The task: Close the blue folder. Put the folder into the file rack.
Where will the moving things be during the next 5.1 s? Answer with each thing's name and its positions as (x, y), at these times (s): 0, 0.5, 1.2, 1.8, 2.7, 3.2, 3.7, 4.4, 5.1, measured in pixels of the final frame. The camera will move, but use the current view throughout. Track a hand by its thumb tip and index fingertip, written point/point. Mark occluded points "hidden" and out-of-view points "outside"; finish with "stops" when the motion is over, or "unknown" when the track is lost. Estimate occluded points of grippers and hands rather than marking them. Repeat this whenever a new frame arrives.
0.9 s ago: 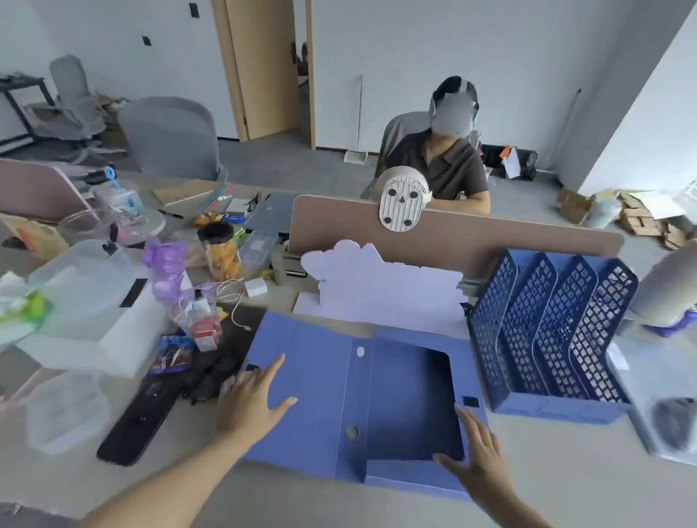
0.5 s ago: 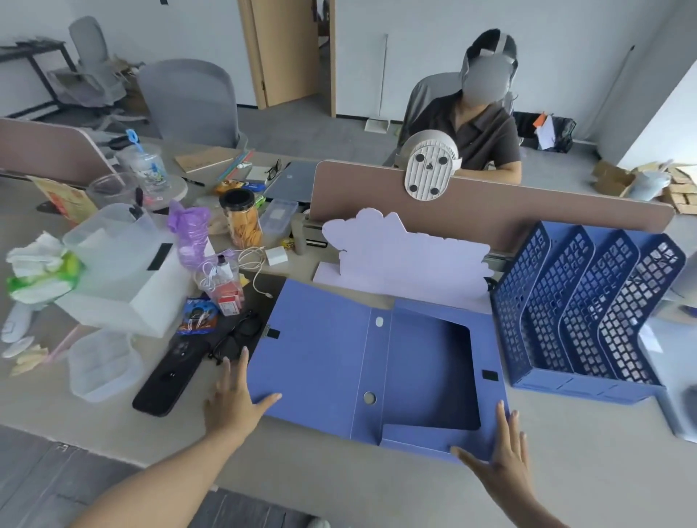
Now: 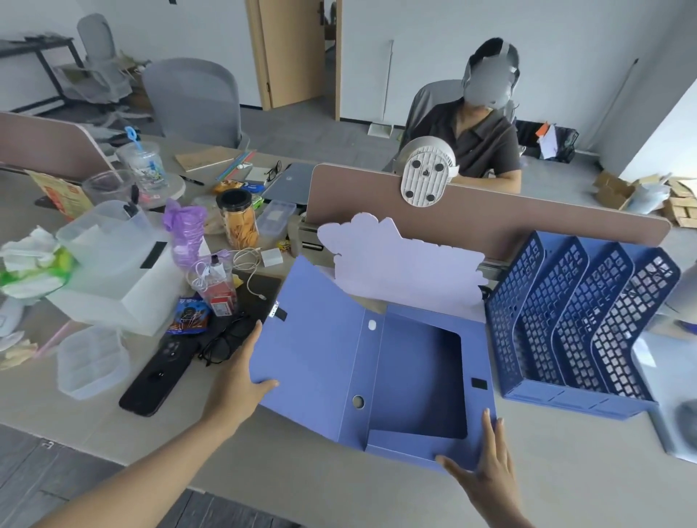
blue box folder: (419, 386) (426, 381) (434, 375) (437, 383) (437, 386) (439, 386) (438, 384) (472, 324) (682, 346)
left hand: (276, 383)/(258, 323) (382, 393)/(382, 352) (401, 386)/(384, 343) (423, 410)/(379, 351) (426, 412)/(386, 349) (432, 417)/(404, 337) (401, 377)/(382, 358) (429, 330)/(417, 291) (632, 332)/(647, 244)
right hand: (436, 457)/(487, 410) (445, 460)/(485, 415) (474, 411)/(491, 373) (483, 436)/(498, 403) (483, 447)/(499, 417) (481, 413)/(498, 380) (486, 395)/(488, 392) (552, 348)/(564, 340) outside

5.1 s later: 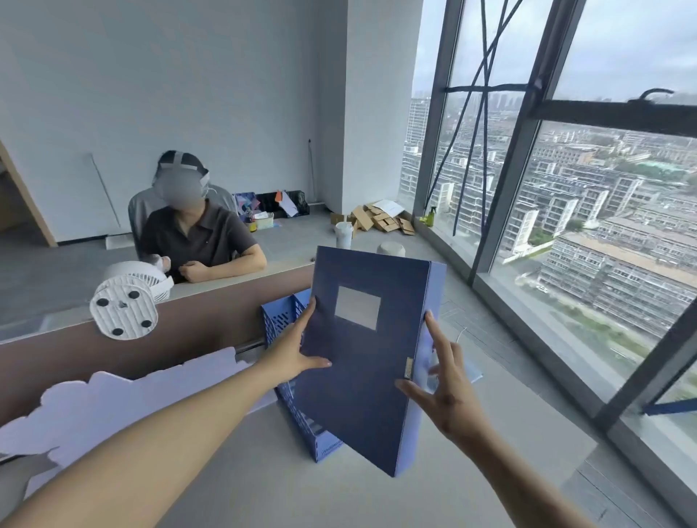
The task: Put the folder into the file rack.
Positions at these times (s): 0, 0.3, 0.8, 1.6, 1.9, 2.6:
blue box folder: (365, 354) (350, 342) (326, 332) (305, 327) (307, 326) (305, 346)
left hand: (335, 364)/(313, 295) (323, 349)/(305, 290) (301, 317)/(287, 288) (304, 325)/(278, 290) (306, 328)/(281, 290) (306, 366)/(284, 320)
right hand: (399, 381)/(428, 317) (368, 365)/(394, 309) (345, 356)/(362, 299) (310, 382)/(331, 331) (304, 385)/(328, 336) (308, 427)/(324, 370)

